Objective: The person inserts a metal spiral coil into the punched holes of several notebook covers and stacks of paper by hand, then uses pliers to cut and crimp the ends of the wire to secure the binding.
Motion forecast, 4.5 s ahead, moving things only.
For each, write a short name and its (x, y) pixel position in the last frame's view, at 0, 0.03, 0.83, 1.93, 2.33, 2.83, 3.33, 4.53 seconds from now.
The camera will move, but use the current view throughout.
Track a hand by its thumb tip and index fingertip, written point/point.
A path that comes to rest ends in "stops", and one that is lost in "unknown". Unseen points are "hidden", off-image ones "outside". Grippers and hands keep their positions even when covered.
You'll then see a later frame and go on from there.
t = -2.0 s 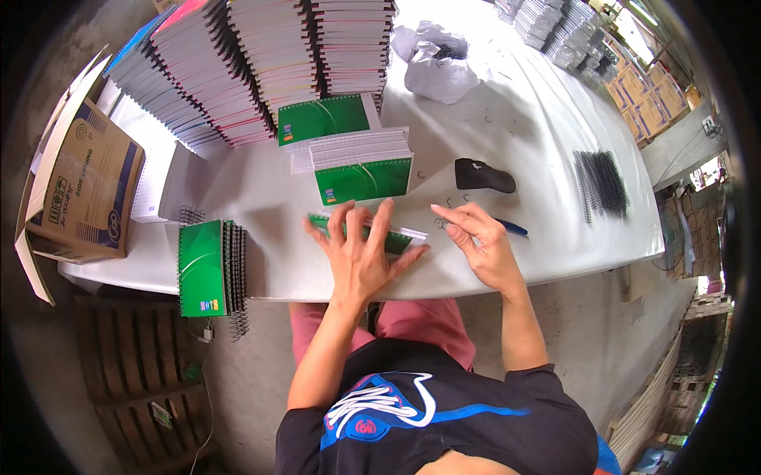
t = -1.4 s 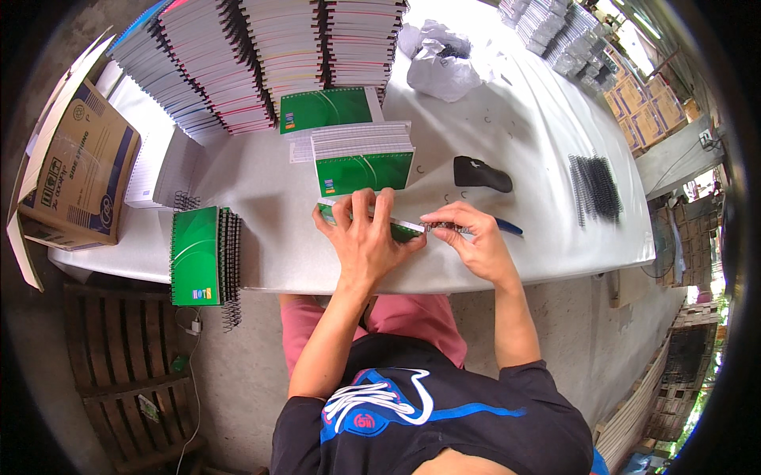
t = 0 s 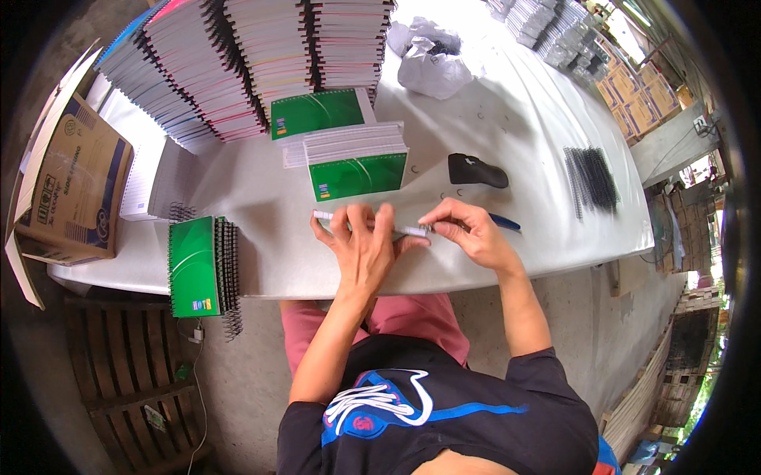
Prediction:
green-covered notebook: (371, 226) (371, 232) (355, 254) (377, 229) (380, 226) (383, 232) (382, 225) (408, 240)
black spiral coil: (458, 228) (457, 234) (457, 274) (460, 245) (465, 242) (455, 258) (456, 252) (421, 239)
black rubber pad: (476, 171) (476, 171) (476, 171) (476, 171) (468, 169) (455, 233) (452, 242) (387, 219)
left hand: (415, 235)/(385, 222) (414, 240)/(385, 228) (373, 264)/(362, 283) (409, 242)/(393, 216) (419, 240)/(385, 223) (416, 249)/(388, 228) (417, 241)/(378, 218) (411, 245)/(361, 203)
right hand: (433, 230)/(422, 222) (434, 233)/(423, 226) (435, 278)/(424, 273) (437, 243)/(426, 226) (482, 190)/(469, 165) (439, 233)/(425, 224) (441, 232)/(430, 226) (412, 215)/(392, 201)

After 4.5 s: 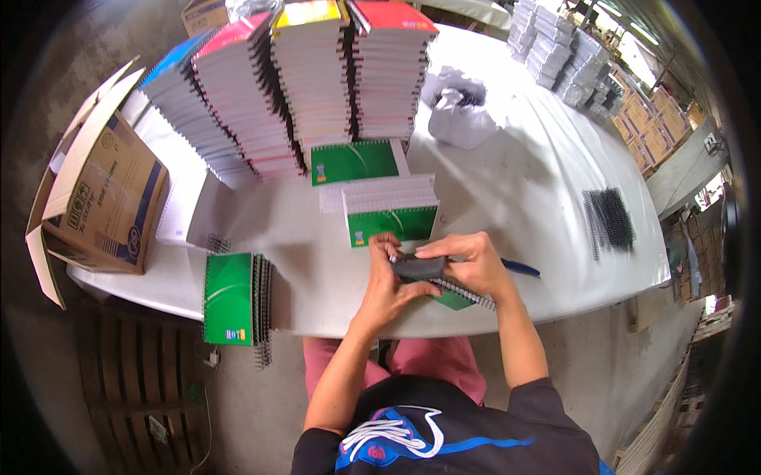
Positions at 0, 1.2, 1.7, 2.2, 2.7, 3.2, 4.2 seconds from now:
green-covered notebook: (438, 286) (455, 291) (442, 285) (436, 279) (440, 281) (440, 272) (407, 286)
black spiral coil: (449, 285) (458, 297) (448, 284) (441, 276) (445, 274) (444, 265) (418, 278)
black rubber pad: (420, 266) (529, 228) stops
blue-handled pliers: (516, 267) (501, 275) (501, 275) (501, 277) (499, 276) (504, 273) (439, 331)
left hand: (440, 291)/(395, 249) (424, 295)/(421, 275) (416, 291)/(412, 274) (409, 283)/(398, 268) (397, 274)/(397, 262) (409, 275)/(402, 252) (408, 296)/(395, 283)
right hand: (442, 263)/(425, 249) (493, 302)/(506, 274) (489, 301)/(506, 275) (490, 303)/(505, 276) (491, 301)/(505, 275) (499, 291)/(511, 268) (428, 347)/(424, 315)

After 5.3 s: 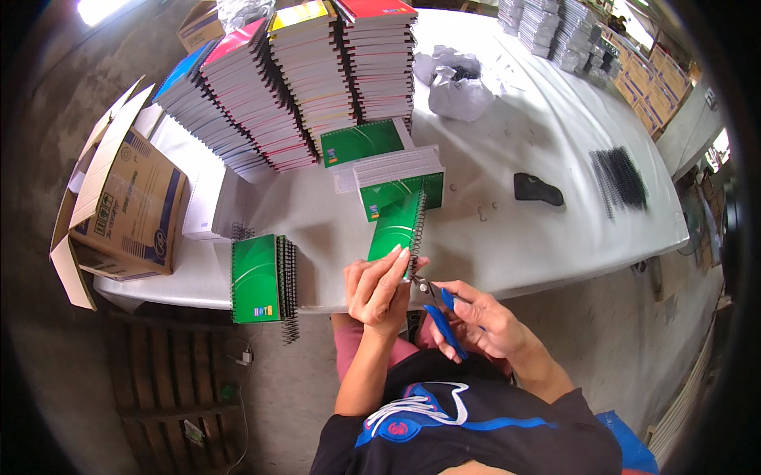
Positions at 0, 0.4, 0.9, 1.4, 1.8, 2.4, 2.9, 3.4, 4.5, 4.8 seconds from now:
green-covered notebook: (397, 233) (416, 246) (408, 270) (243, 214) (267, 277) (277, 264) (253, 274) stops
green-covered notebook: (398, 192) (398, 192) (398, 192) (398, 192) (398, 192) (398, 192) (398, 192) (420, 191) (405, 207) (408, 204)
black spiral coil: (419, 228) (420, 221) (403, 238) (270, 259) (236, 272) (248, 262) (277, 278) stops
black spiral coil: hidden hidden hidden hidden hidden hidden hidden (599, 171) (491, 187) (461, 192)
blue-handled pliers: (440, 312) (525, 246) (540, 242) stops
left hand: (409, 260)/(403, 248) (368, 253)/(365, 236) (345, 311)/(325, 283) (232, 319)/(231, 295) (236, 321)/(244, 285) (231, 305)/(243, 279) (210, 329)/(200, 314) (413, 204)/(409, 164) (405, 216)/(407, 195) (409, 214)/(412, 196)
right hand: (464, 303)/(426, 298) (515, 256)/(524, 231) (444, 234)/(446, 193) (229, 224)/(185, 187) (271, 230)/(261, 209) (290, 213)/(273, 212) (292, 224)/(282, 207) (595, 172)/(606, 157) (477, 189)/(464, 154) (453, 193)/(438, 177)

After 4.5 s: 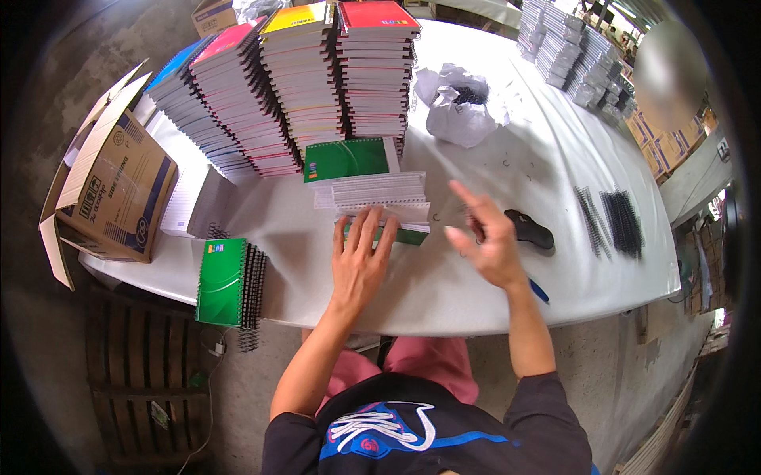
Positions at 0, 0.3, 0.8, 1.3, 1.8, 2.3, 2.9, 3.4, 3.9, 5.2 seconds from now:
green-covered notebook: (385, 232) (389, 230) (388, 235) (388, 237) (390, 237) (393, 227) (386, 231) (387, 273) (384, 284) (395, 285)
black spiral coil: (478, 226) (447, 224) (449, 227) (444, 220) (444, 227) (454, 205) (447, 198) (471, 248) (458, 278) (469, 298)
left hand: (385, 239)/(389, 219) (389, 239)/(394, 222) (390, 246)/(398, 228) (394, 249)/(394, 237) (400, 254)/(401, 221) (397, 245)/(393, 226) (395, 249)/(398, 218) (430, 286)/(407, 268) (431, 288)/(396, 278) (421, 295)/(393, 274)
right hand: (462, 225)/(454, 187) (438, 223)/(425, 205) (436, 226)/(428, 207) (431, 230)/(424, 194) (427, 235)/(429, 205) (435, 229)/(436, 207) (424, 209)/(429, 208) (465, 249)/(462, 223) (451, 280)/(439, 265) (464, 288)/(449, 275)

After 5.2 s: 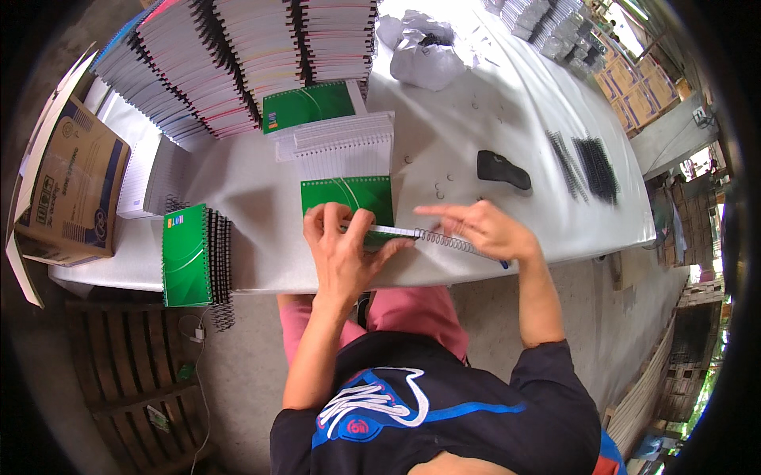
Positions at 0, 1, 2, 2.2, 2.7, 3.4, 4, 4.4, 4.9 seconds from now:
green-covered notebook: (371, 234) (365, 256) (374, 246) (355, 244) (345, 238) (343, 200) (358, 207) (346, 196) (353, 209)
black spiral coil: (452, 242) (443, 271) (414, 256) (382, 249) (365, 242) (353, 195) (364, 199) (356, 192) (354, 193)
black rubber pad: (502, 170) (420, 258) (364, 243) (340, 226) (330, 222) (529, 169) stops
blue-handled pliers: (504, 261) (504, 261) (504, 261) (504, 261) (504, 261) (497, 222) (383, 261) (380, 264) (432, 239)
left hand: (401, 242)/(368, 223) (403, 265)/(365, 246) (383, 257)/(321, 217) (356, 263)/(297, 210) (333, 238)/(299, 216) (328, 221)/(320, 205) (345, 226)/(335, 207) (346, 233)/(338, 210) (321, 222)/(288, 199)
right hand: (446, 232)/(428, 219) (417, 248)/(401, 241) (380, 239)/(362, 230) (354, 237)/(330, 227) (355, 213)/(333, 200) (482, 237)/(503, 214) (382, 282)/(372, 244) (378, 283)/(368, 246) (427, 252)/(426, 218)

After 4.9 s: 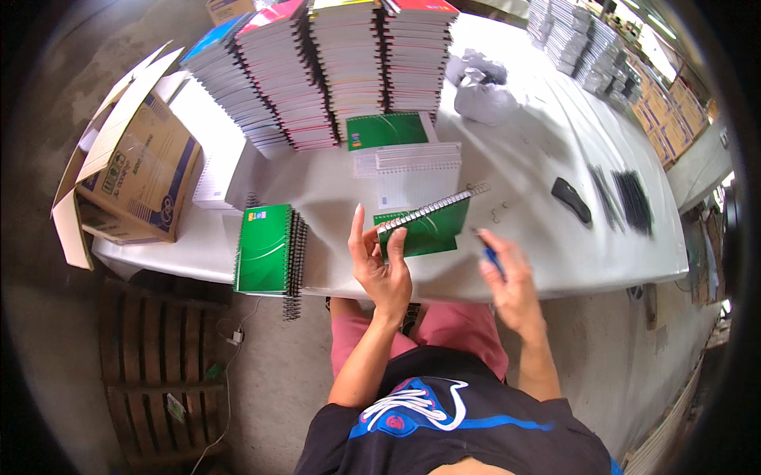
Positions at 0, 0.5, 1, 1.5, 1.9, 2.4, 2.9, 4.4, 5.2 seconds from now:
green-covered notebook: (426, 223) (366, 244) (263, 249) stops
green notebook cover with pages: (422, 243) (422, 243) (422, 243) (438, 256) (417, 186) (423, 192) (422, 194) (421, 185) (433, 195)
black spiral coil: (430, 208) (343, 214) (240, 243) stops
black spiral coil: hidden hidden hidden hidden hidden (593, 181) (594, 173) (473, 166) (494, 178)
blue-handled pliers: (490, 254) (546, 252) stops
left hand: (398, 231)/(372, 209) (309, 279)/(281, 258) (246, 285)/(225, 275) (405, 210)/(395, 187) (408, 195)/(403, 153) (412, 208)/(426, 183) (416, 218)/(431, 187) (420, 207)/(432, 175) (449, 201)/(438, 183)
right hand: (484, 267)/(484, 238) (407, 216)/(406, 171) (291, 214)/(287, 199) (445, 274)/(448, 223) (432, 200)/(425, 159) (590, 197)/(601, 185) (605, 166)/(601, 154) (472, 173)/(465, 158) (486, 184)/(481, 158)

